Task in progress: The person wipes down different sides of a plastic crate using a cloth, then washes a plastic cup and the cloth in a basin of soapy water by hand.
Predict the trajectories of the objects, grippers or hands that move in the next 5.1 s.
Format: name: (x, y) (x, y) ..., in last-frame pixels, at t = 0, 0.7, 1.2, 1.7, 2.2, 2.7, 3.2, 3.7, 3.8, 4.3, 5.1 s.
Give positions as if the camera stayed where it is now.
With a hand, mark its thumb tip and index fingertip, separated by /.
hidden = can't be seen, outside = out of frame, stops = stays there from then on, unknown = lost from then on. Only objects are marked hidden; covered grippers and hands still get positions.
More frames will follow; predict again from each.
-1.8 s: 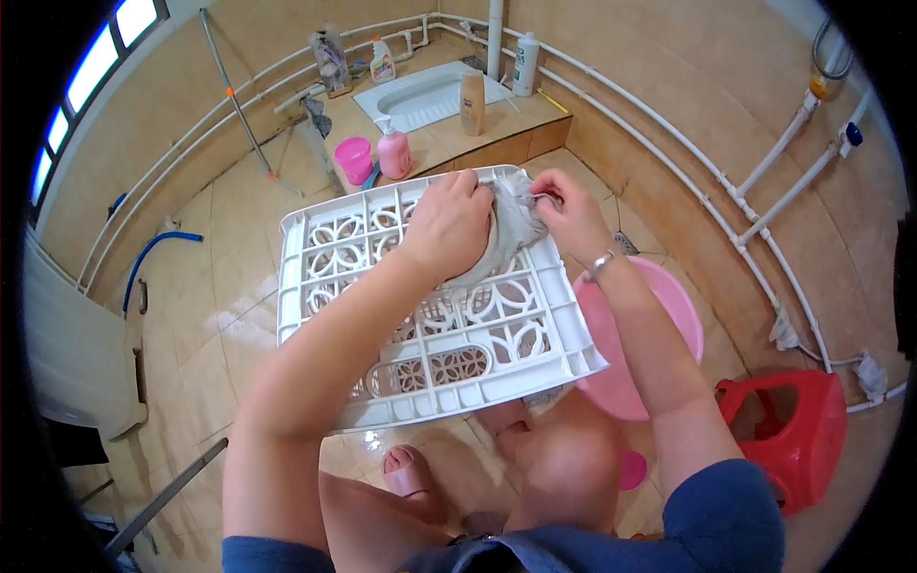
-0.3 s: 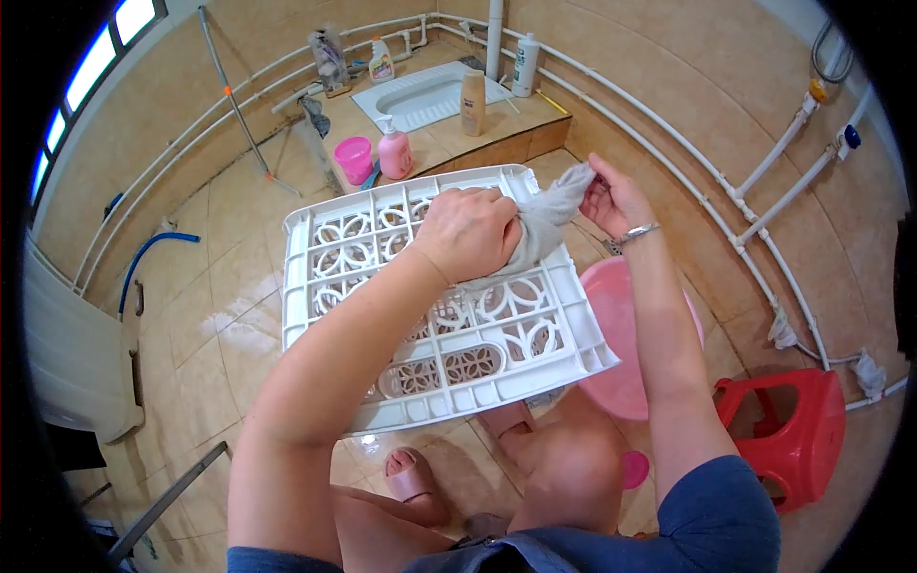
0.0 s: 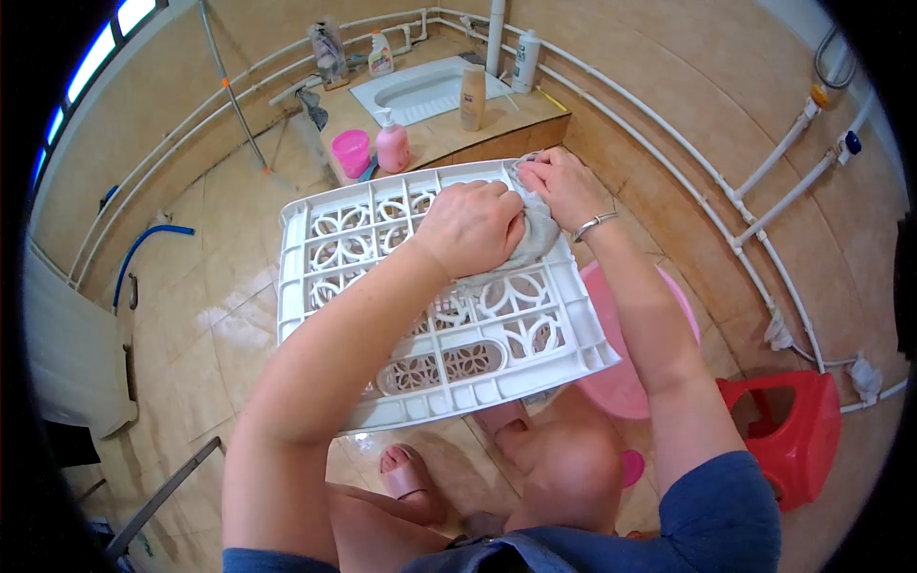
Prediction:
light grey cloth: (534, 226) (535, 219) (538, 221) (537, 222) (539, 217) (543, 210) (540, 213) (541, 209) (537, 221) (537, 231) (532, 238)
right hand: (524, 173)/(526, 173) (533, 158)/(539, 158) (521, 173)/(521, 169) (521, 166)/(515, 159) (525, 166)/(517, 162) (549, 151)/(540, 143) (524, 167)/(516, 160) (540, 145)/(541, 144) (521, 162)/(526, 158) (527, 172)/(529, 169) (533, 203)/(529, 201)

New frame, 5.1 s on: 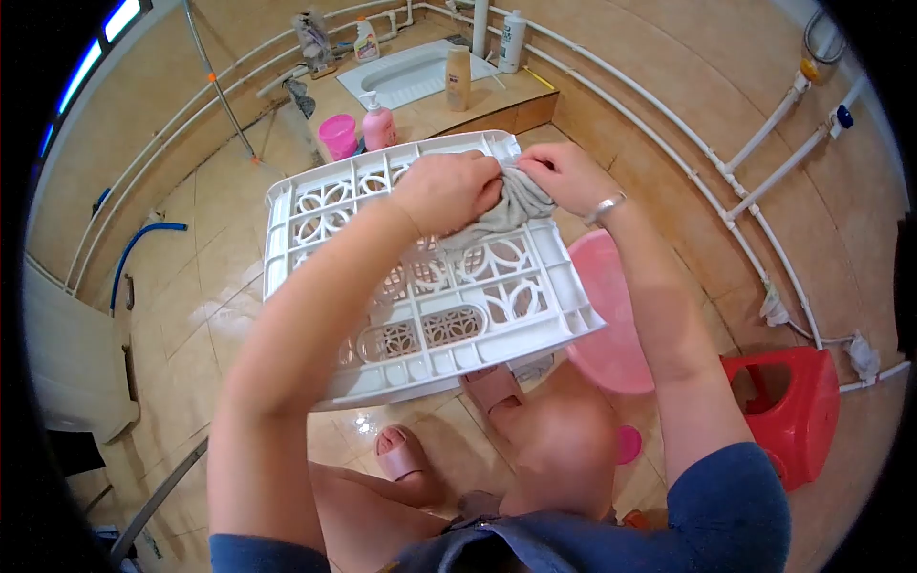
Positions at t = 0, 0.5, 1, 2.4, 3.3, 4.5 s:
white plastic crate: (423, 265) (433, 273) (416, 290) (421, 254) (405, 285) (340, 303)
light grey cloth: (513, 205) (520, 308) (526, 292) (554, 204) (478, 276) (441, 186)
left hand: (491, 189)/(481, 181) (525, 375)/(493, 363) (499, 369)/(495, 332) (361, 350)/(366, 299) (301, 216)/(304, 202) (231, 219)/(254, 229)
right hand: (513, 170)/(509, 169) (548, 334)/(570, 323) (559, 293)/(562, 275) (597, 186)/(581, 181) (494, 288)/(492, 266) (433, 230)/(450, 176)

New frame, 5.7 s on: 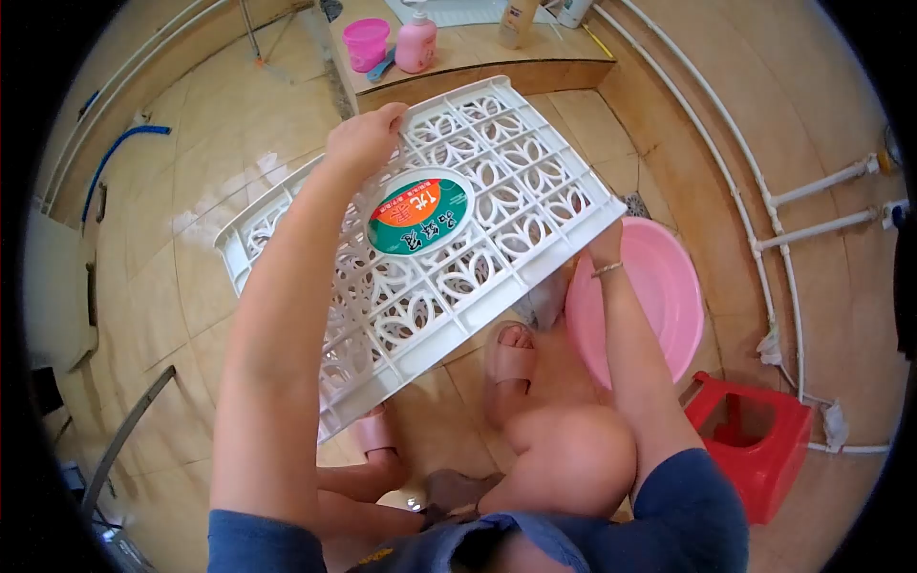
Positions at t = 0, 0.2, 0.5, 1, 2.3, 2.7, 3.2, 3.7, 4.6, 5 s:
white plastic crate: (423, 246) (416, 247) (419, 239) (410, 244) (395, 255) (401, 255) (402, 248) (411, 249) (403, 259) (403, 259)
light grey cloth: hidden hidden (641, 207) (563, 174) (371, 286) (380, 280) (365, 299) (373, 310) (325, 254) (297, 242)
left hand: (397, 121)/(399, 114) (355, 143)/(347, 143) (336, 165)/(329, 145) (442, 251)/(456, 227) (330, 332)/(328, 326) (341, 336)/(339, 319) (345, 328)/(343, 312) (346, 322)/(348, 308) (237, 270)/(231, 247) (280, 282)/(280, 267)
right hand: (575, 210)/(585, 193) (584, 226)/(587, 206) (638, 196)/(632, 189) (515, 198)/(526, 189) (353, 240)/(354, 227) (360, 232)/(362, 217) (374, 266)/(374, 249) (388, 289)/(396, 270) (363, 222)/(367, 204) (332, 238)/(340, 228)

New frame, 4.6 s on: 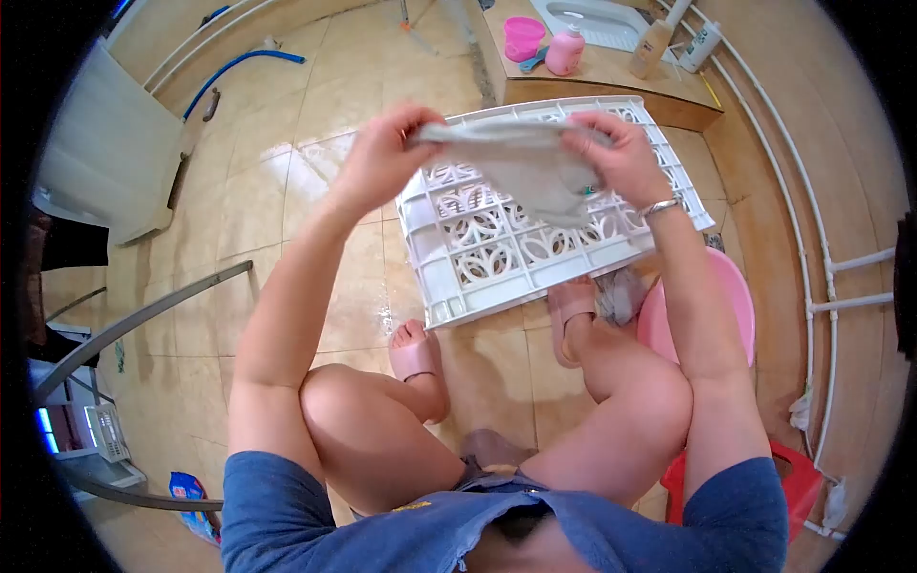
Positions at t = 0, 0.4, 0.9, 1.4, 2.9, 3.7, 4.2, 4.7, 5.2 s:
light grey cloth: (523, 162) (476, 155) (485, 151) (482, 163) (446, 222) (420, 164) (479, 157) (493, 145) (506, 133)
left hand: (437, 148)/(438, 129) (453, 180)/(452, 171) (477, 183)/(474, 174) (452, 189)/(452, 180) (428, 250)/(430, 240) (409, 196)/(407, 189) (465, 187)/(467, 179) (467, 176)/(480, 164) (482, 177)/(488, 163)
right hand: (562, 149)/(561, 141) (510, 162)/(513, 159) (497, 157)/(508, 159) (495, 170)/(505, 166) (451, 217)/(453, 213) (440, 160)/(438, 148) (524, 141)/(528, 137) (522, 136)/(526, 131) (521, 122)/(530, 122)

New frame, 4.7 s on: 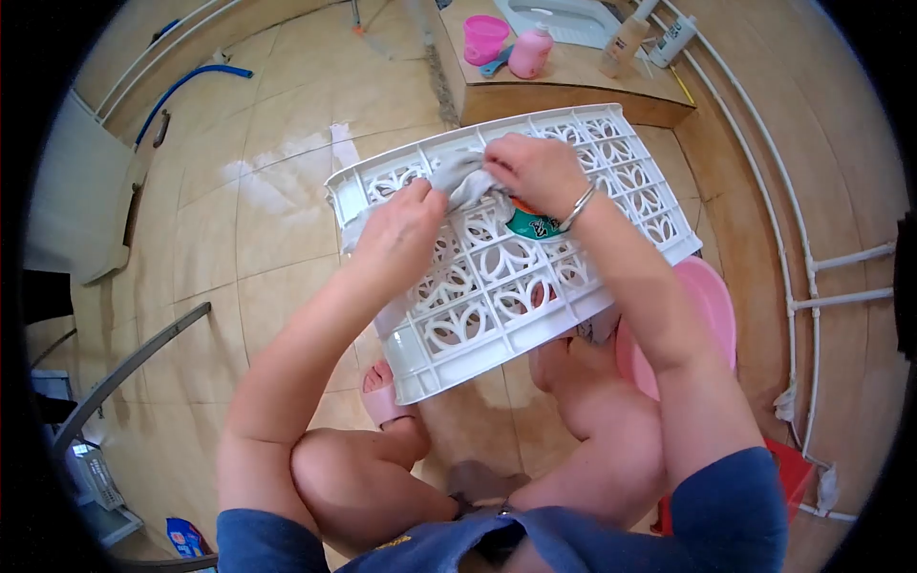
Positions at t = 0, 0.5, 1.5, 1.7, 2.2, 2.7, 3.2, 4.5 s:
light grey cloth: (456, 180) (470, 165) (379, 176) (374, 182) (481, 159) (492, 155) (545, 137) (588, 143)
left hand: (426, 222)/(440, 206) (445, 224)/(451, 205) (412, 229)/(407, 220) (404, 224)/(399, 215) (435, 205)/(441, 195) (469, 179)/(478, 168) (527, 159)/(522, 156) (581, 158)/(582, 149)
right hand: (489, 167)/(494, 159) (488, 148)/(498, 146) (387, 165)/(398, 159) (373, 165)/(384, 162) (511, 121)/(523, 126) (506, 129)/(514, 136) (561, 116)/(558, 118) (597, 116)/(601, 121)

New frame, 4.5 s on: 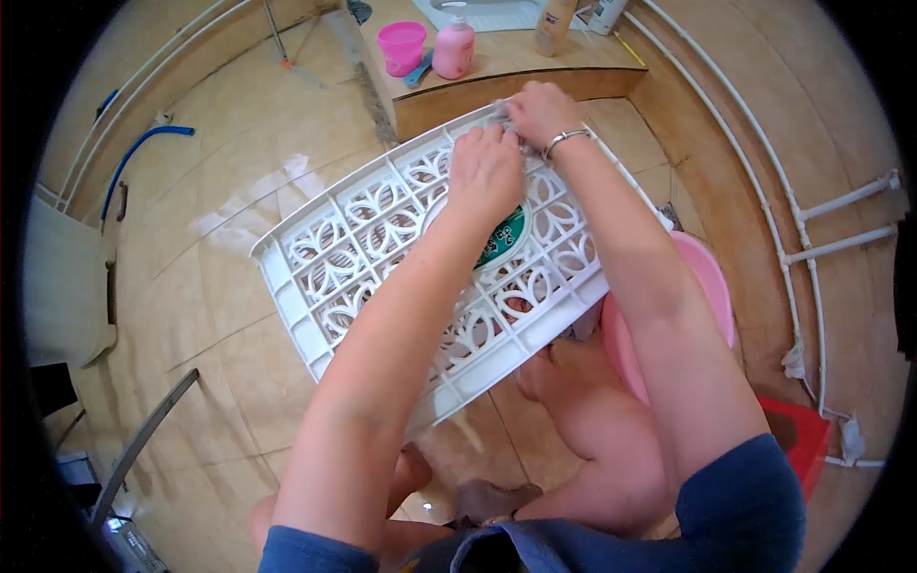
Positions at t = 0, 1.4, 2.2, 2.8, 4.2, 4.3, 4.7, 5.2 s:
light grey cloth: (519, 140) (564, 154) (536, 249) (520, 183) (592, 173) (670, 218) (660, 326) (694, 306)
left hand: (510, 161)/(510, 151) (554, 204)/(565, 186) (515, 320)/(521, 297) (494, 219)/(499, 205) (590, 209)/(592, 197) (654, 233)/(661, 220) (679, 356)/(692, 352) (686, 310)/(707, 294)
right hand: (525, 107)/(532, 111) (569, 124)/(566, 123) (564, 258)/(564, 237) (540, 174)/(544, 168) (608, 166)/(606, 165) (686, 196)/(679, 189) (656, 341)/(660, 340) (709, 293)/(698, 288)

